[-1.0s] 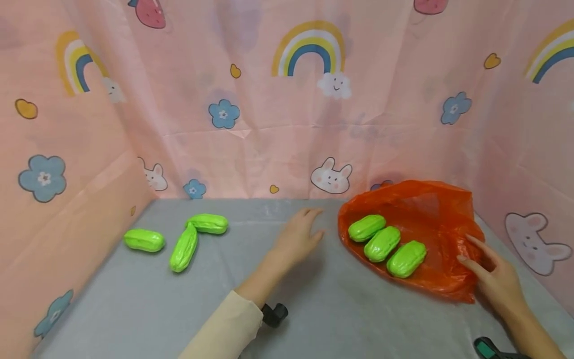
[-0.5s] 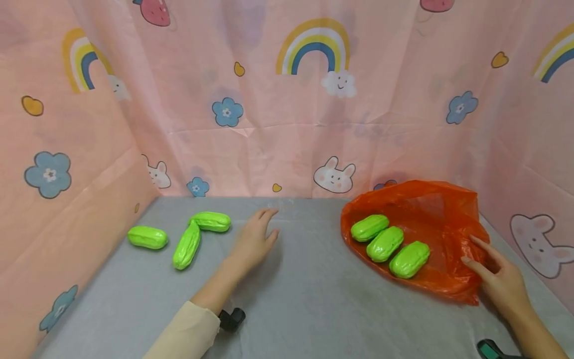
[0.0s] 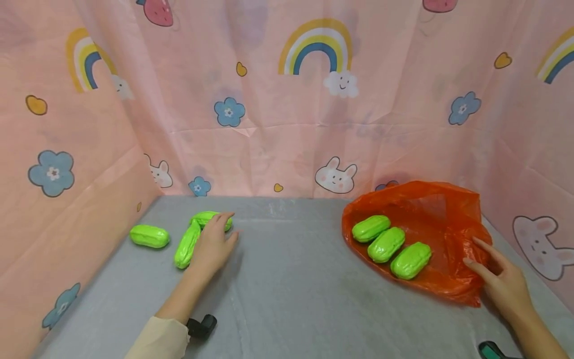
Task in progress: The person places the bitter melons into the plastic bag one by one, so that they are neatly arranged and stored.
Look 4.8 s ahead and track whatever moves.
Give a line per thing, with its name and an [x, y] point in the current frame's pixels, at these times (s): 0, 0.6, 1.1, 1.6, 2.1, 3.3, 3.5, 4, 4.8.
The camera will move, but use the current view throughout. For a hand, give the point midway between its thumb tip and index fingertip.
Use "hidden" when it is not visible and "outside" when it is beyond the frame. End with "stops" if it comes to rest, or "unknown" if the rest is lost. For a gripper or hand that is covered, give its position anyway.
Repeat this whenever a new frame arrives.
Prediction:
green bitter melon: [187, 245] [188, 241] [179, 243] [180, 239] [198, 228] [263, 210] [276, 208] [305, 204] [360, 209]
left hand: [246, 221] [210, 225] [199, 234] [197, 229] [214, 218] [279, 202] [292, 201] [322, 199] [376, 203]

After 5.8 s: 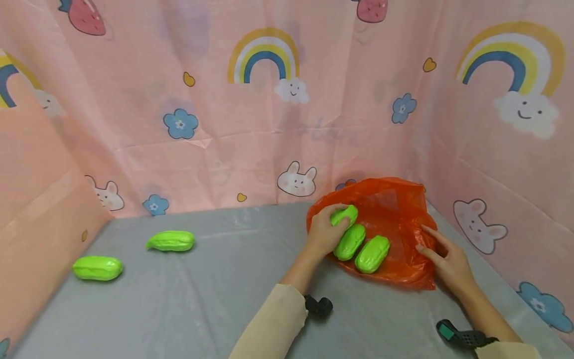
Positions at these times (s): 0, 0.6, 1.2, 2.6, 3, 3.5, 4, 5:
left hand: [355, 211] [357, 214] [337, 206] [217, 197] [194, 207] [187, 213] [189, 223] [181, 227]

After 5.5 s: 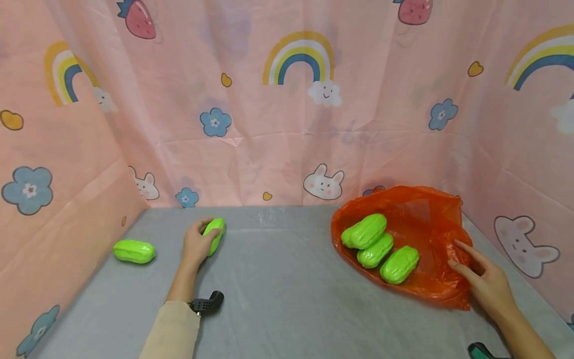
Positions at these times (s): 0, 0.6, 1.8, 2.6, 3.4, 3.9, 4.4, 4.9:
green bitter melon: [213, 236] [215, 236] [232, 224] [266, 213] [307, 211] [335, 213] [363, 213] [385, 223]
left hand: [225, 221] [226, 222] [247, 213] [282, 206] [323, 202] [352, 204] [380, 208] [401, 217]

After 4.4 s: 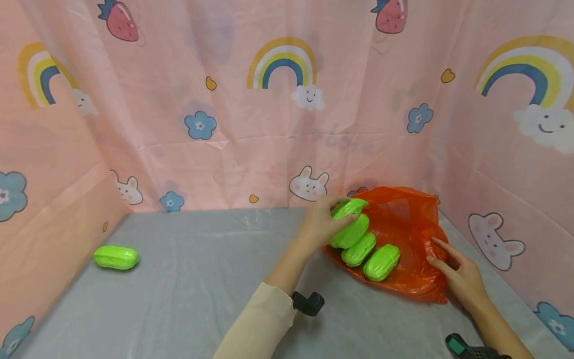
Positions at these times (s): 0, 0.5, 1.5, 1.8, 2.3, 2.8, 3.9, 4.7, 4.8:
green bitter melon: [346, 213] [367, 222] [384, 239] [382, 242] stops
left hand: [362, 207] [382, 216] [401, 230] [400, 231] [400, 230] [395, 223] [302, 207] [224, 216] [212, 218]

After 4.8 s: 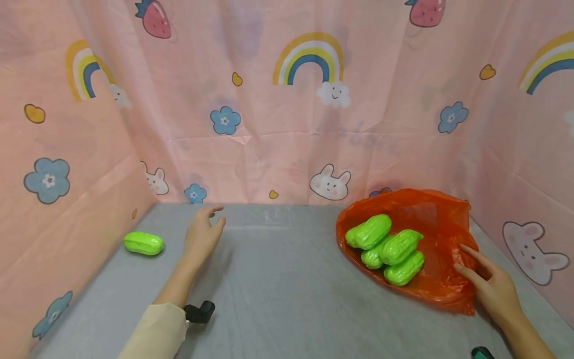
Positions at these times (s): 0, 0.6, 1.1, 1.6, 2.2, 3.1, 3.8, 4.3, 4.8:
green bitter melon: [143, 243] [143, 243] [143, 243] [146, 242] [150, 239] [182, 214] [215, 205] [240, 203] [266, 201]
left hand: [233, 211] [180, 216] [159, 221] [154, 228] [158, 228] [190, 205] [223, 195] [247, 192] [274, 190]

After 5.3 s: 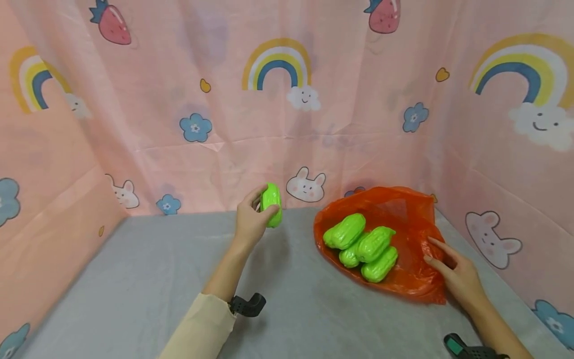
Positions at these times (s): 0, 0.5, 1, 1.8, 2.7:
green bitter melon: [272, 205] [317, 204] [351, 209] [367, 224] [366, 225]
left hand: [281, 194] [328, 194] [365, 204] [383, 218] [382, 218]

